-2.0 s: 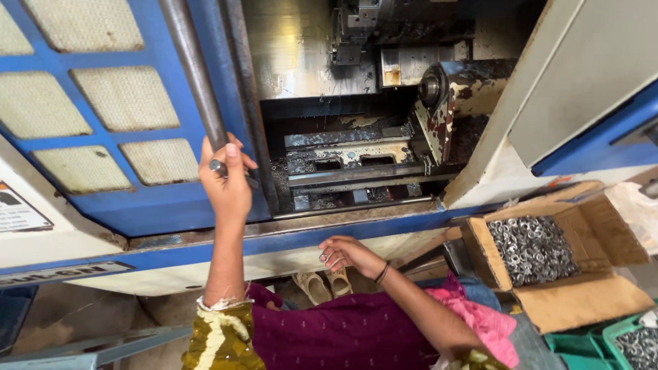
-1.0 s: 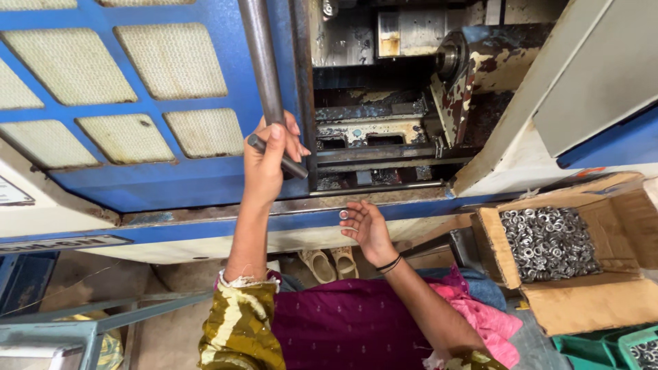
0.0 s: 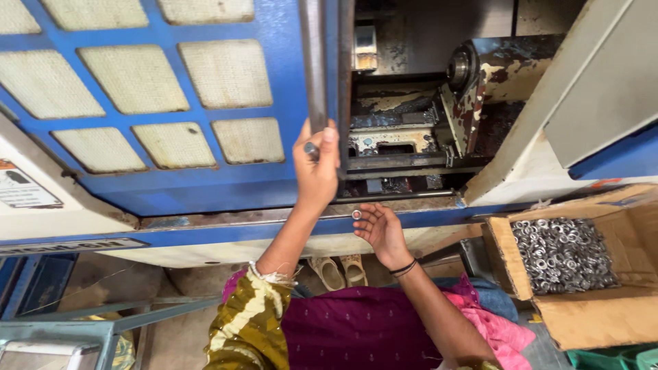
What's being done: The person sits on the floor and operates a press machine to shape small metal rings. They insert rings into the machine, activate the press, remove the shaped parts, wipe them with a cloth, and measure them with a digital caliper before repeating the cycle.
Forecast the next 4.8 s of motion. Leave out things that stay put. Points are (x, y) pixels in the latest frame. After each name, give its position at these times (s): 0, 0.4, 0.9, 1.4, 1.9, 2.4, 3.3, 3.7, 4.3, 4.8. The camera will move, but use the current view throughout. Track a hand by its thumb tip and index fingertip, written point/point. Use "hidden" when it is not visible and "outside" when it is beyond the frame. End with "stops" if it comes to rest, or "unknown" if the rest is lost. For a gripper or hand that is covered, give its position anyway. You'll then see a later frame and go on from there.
blue sliding machine door: (195, 111) (264, 110) (278, 110) (277, 111) (279, 109) (275, 109) (280, 108) (279, 107) (279, 109) (219, 110)
short steel rod: (317, 154) (411, 144) (430, 146) (423, 152) (422, 150) (421, 150) (429, 155) (430, 156) (432, 157) (361, 165)
small metal ring: (357, 215) hidden hidden hidden hidden hidden hidden hidden hidden (373, 201)
left hand: (332, 130)/(337, 155) (431, 125)/(427, 150) (452, 121)/(448, 149) (445, 127)/(438, 157) (445, 129)/(435, 159) (449, 137)/(435, 163) (455, 146)/(447, 163) (455, 147)/(451, 158) (456, 146)/(443, 167) (384, 155)/(383, 162)
right hand: (380, 204)/(363, 208) (382, 203)/(367, 200) (383, 198)/(368, 197) (394, 196)/(381, 192) (397, 194)/(385, 187) (398, 192)/(386, 186) (392, 190)/(379, 187) stops

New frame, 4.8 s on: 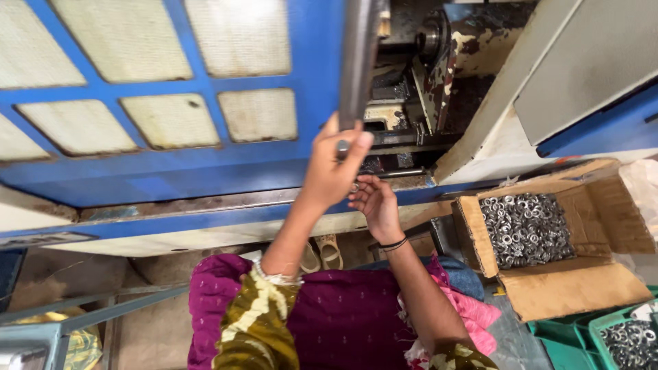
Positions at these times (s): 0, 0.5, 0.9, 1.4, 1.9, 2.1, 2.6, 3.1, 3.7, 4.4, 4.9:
blue sliding machine door: (185, 88) (57, 112) (19, 111) outside outside outside (11, 114) outside stops
short steel rod: (342, 149) (210, 176) (116, 197) (48, 200) (51, 200) (52, 200) (64, 203) (133, 225) (374, 247) (418, 288) (418, 294)
small metal ring: (355, 187) (310, 173) (243, 90) (211, 73) (218, 61) (223, 65) (245, 124) (288, 163) (485, 256) (476, 315) (468, 309)
left hand: (367, 138)/(365, 146) (225, 151)/(238, 160) (119, 166)/(145, 173) (50, 167)/(84, 171) (55, 167)/(84, 173) (56, 169)/(85, 171) (67, 169)/(92, 173) (119, 197)/(130, 173) (374, 210)/(394, 212) (430, 255)/(445, 263) (430, 259)/(445, 269)
right hand: (378, 176)/(358, 176) (341, 161)/(317, 162) (240, 73)/(234, 80) (213, 59)/(209, 67) (230, 54)/(217, 64) (235, 64)/(224, 72) (254, 124)/(249, 127) (300, 169)/(290, 162) (498, 267)/(489, 256) (466, 316)/(472, 314) (461, 312)/(468, 305)

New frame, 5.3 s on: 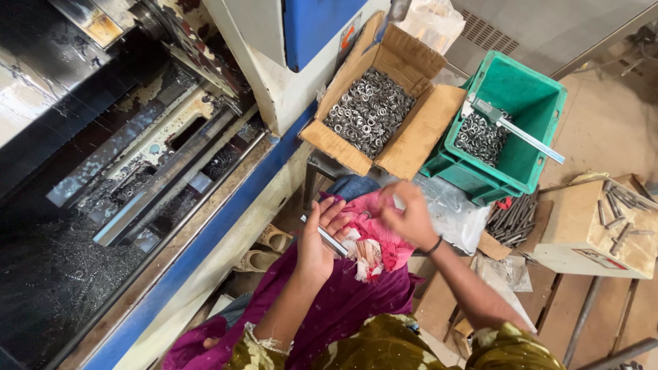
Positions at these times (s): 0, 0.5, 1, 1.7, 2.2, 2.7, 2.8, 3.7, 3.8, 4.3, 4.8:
short steel rod: (326, 236) (311, 235) (271, 244) outside outside outside outside outside outside (169, 172) (228, 115)
small metal ring: hidden hidden (352, 122) outside outside outside outside hidden hidden hidden hidden
left hand: (312, 204)/(330, 201) (294, 202)/(312, 196) (248, 216)/(275, 210) outside outside outside outside outside outside (170, 146)/(196, 158) (235, 88)/(250, 108)
right hand: (386, 205)/(383, 199) (382, 139)/(377, 138) (360, 128)/(354, 121) outside outside outside outside (51, 167)/(42, 158) (100, 177)/(87, 151) (303, 61)/(323, 22) outside

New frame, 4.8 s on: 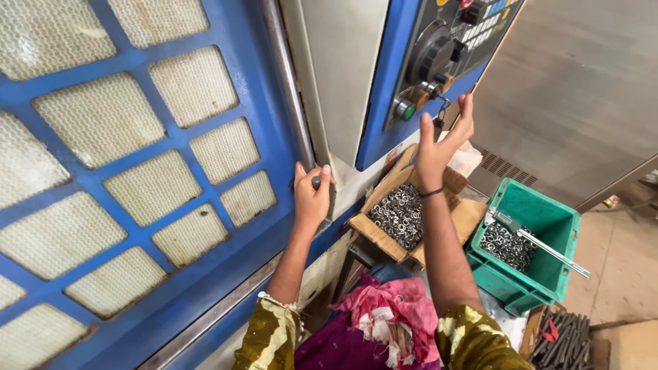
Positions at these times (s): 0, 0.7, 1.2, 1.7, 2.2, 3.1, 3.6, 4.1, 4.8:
blue sliding machine door: (149, 170) (163, 158) (312, 216) stops
short steel rod: (317, 183) (326, 180) (336, 222) (352, 305) (374, 318) (372, 315) (379, 327) (374, 324) (378, 330)
pink and white cloth: (391, 317) (391, 317) (391, 317) (391, 292) (387, 295) (392, 296) (394, 309) (392, 311) (398, 314)
left hand: (328, 166)/(330, 181) (338, 165)/(335, 173) (347, 202)/(354, 196) (358, 285)/(371, 286) (385, 308)/(383, 292) (384, 307)/(381, 288) (386, 325)/(384, 307) (379, 323)/(379, 292) (386, 334)/(378, 294)
right hand: (423, 116)/(463, 99) (405, 115)/(456, 76) (420, 199)/(443, 171) (405, 315)/(408, 296) (393, 296)/(395, 278) (394, 302)/(397, 297) (395, 311)/(396, 295) (390, 306)/(391, 301) (399, 313)/(396, 304)

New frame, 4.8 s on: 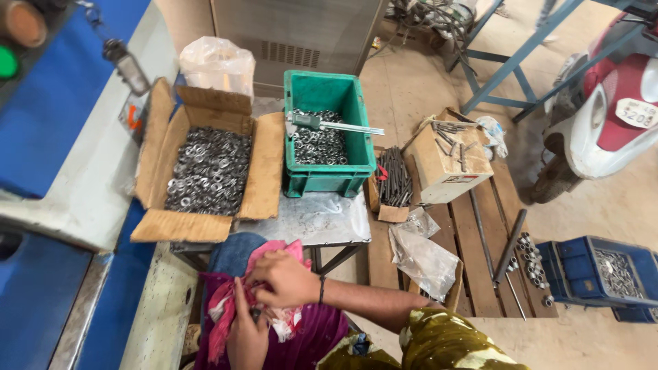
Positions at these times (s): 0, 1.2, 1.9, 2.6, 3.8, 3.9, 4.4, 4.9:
short steel rod: (255, 313) outside outside outside outside outside outside outside
small metal ring: hidden (192, 295) outside outside outside outside outside outside
pink and white cloth: (257, 298) (205, 321) stops
left hand: (265, 310)/(236, 279) (173, 353)/(184, 327) outside outside outside outside outside outside
right hand: (260, 292)/(253, 284) (190, 287)/(191, 292) outside outside outside outside outside outside

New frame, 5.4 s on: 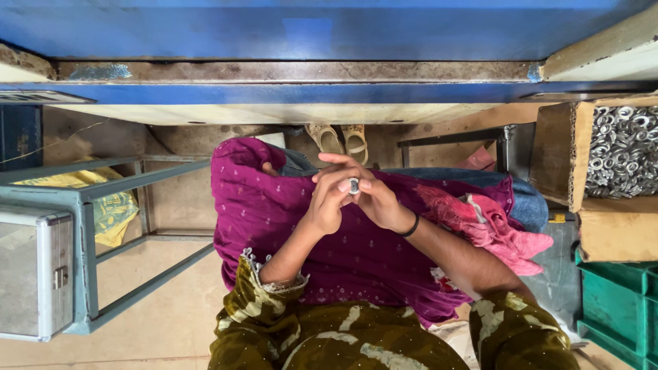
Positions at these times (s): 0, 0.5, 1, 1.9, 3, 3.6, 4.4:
short steel rod: (354, 186) (348, 184) (343, 175) (340, 176) (376, 164) (402, 136) (362, 145)
small metal ring: (354, 186) (348, 185) (344, 174) (338, 159) (367, 166) (340, 154) (339, 142)
left hand: (342, 185)/(355, 173) (341, 180)/(354, 186) (336, 162)/(355, 149) (327, 154)/(344, 141) (348, 163)/(370, 160) (338, 152)/(351, 149) (339, 149)/(340, 132)
right hand: (361, 181)/(323, 156) (359, 180)/(323, 157) (358, 166)/(335, 173) (359, 155)/(340, 177) (394, 139)/(387, 125) (409, 112)/(420, 111) (357, 154)/(365, 139)

